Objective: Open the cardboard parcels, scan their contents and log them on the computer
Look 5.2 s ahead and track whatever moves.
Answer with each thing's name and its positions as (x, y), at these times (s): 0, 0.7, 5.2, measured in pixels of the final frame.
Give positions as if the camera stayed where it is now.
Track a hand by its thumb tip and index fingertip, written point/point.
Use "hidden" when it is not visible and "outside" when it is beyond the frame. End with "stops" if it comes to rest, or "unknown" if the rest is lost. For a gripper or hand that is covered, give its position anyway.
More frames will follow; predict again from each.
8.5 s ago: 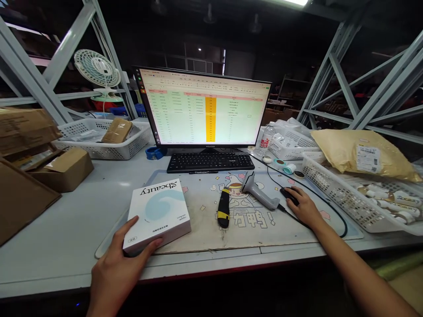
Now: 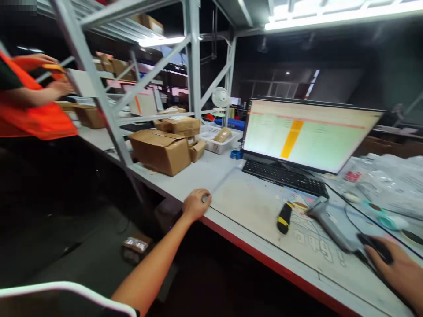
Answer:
brown Sbeauty cardboard parcel: (135, 249) (135, 249) (122, 254)
left hand: (211, 195)/(212, 196) (211, 195)/(211, 195) (134, 244)/(126, 255)

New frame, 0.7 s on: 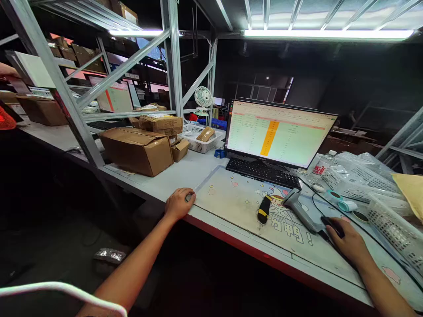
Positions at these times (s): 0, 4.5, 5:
brown Sbeauty cardboard parcel: (109, 261) (90, 271) (79, 259)
left hand: (194, 193)/(194, 194) (106, 258)/(96, 271) (88, 249)/(105, 245)

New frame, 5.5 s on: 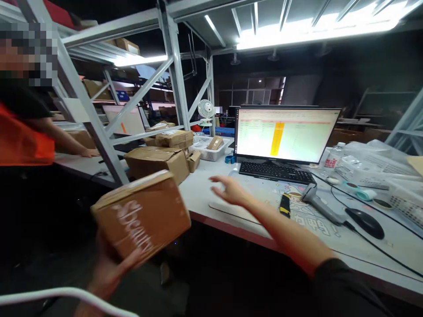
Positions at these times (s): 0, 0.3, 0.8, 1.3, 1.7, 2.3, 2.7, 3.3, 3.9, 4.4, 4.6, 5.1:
grey barcode scanner: (322, 204) (321, 194) (320, 186) (315, 191) (311, 195) (321, 206) (321, 206) (321, 206) (321, 206) (321, 206) (321, 206) (315, 200)
brown Sbeauty cardboard parcel: (142, 218) (240, 188) (256, 185) (254, 186) (239, 184) (237, 182) (239, 182) (240, 182) (241, 181) (241, 182) (241, 181) (239, 203)
left hand: (145, 241)/(116, 214) (216, 200)/(235, 189) (231, 195)/(252, 195) (227, 196)/(248, 196) (223, 193)/(238, 169) (244, 181)/(238, 166) (243, 184)/(239, 167) (240, 189)/(237, 169) (241, 190)/(238, 170) (242, 190)/(238, 170) (242, 190)/(239, 170) (231, 222)/(241, 199)
right hand: (213, 189)/(208, 182) (314, 196)/(318, 189) (314, 191)/(318, 196) unknown

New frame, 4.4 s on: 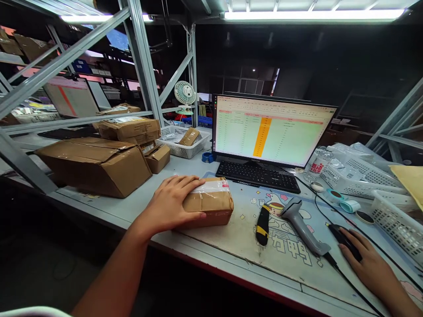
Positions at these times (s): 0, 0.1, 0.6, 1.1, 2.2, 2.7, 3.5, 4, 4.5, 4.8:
grey barcode scanner: (303, 226) (303, 226) (297, 217) (267, 193) (305, 229) stops
yellow and black utility knife: (263, 225) (263, 225) (263, 225) (263, 225) (263, 225) (263, 225) (263, 225) (256, 213) (257, 193) (254, 195)
brown Sbeauty cardboard parcel: (203, 203) (203, 202) (196, 237) (193, 242) (197, 212) (203, 207) (201, 209) (200, 212) (208, 207) (209, 208)
left hand: (205, 212)/(205, 181) (206, 212)/(205, 181) (184, 261)/(200, 229) (180, 282)/(195, 256) (202, 207)/(208, 181) (201, 208)/(208, 182) (199, 209)/(207, 183) (179, 189)/(182, 165) (190, 222)/(184, 189) (191, 227)/(191, 194)
right hand: (341, 244)/(340, 229) (342, 241)/(342, 226) (296, 227)/(302, 224) (282, 196)/(294, 206) (298, 204)/(306, 200) (279, 183)/(282, 180) (268, 190)/(271, 186) (257, 220)/(256, 202) (249, 190)/(254, 196) (246, 199)/(251, 202)

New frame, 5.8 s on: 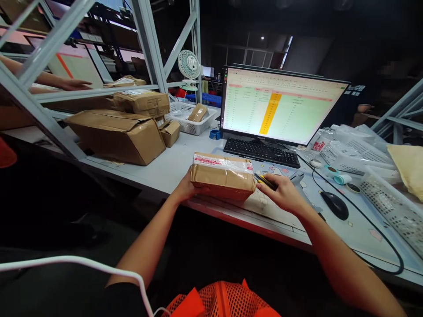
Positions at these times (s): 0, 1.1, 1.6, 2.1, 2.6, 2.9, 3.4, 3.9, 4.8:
yellow and black utility knife: (266, 182) (230, 168) (229, 183) (261, 167) (225, 164) (224, 170) (264, 182) (268, 190) (268, 190)
brown Sbeauty cardboard parcel: (223, 177) (200, 171) (200, 168) (204, 168) (213, 175) (212, 175) (207, 173) (230, 176) (232, 177)
left hand: (210, 187)/(201, 165) (207, 179)/(213, 150) (203, 179)/(201, 147) (188, 183)/(162, 148) (199, 192)/(186, 154) (194, 193)/(184, 157) (188, 192)/(182, 161) (206, 188)/(207, 159) (236, 157)/(225, 159)
right hand: (256, 185)/(265, 191) (238, 172)/(236, 149) (237, 187)/(234, 175) (255, 168)/(254, 154) (227, 166)/(217, 156) (222, 171)/(214, 164) (265, 182)/(261, 177) (242, 157)/(236, 154) (229, 157)/(227, 160)

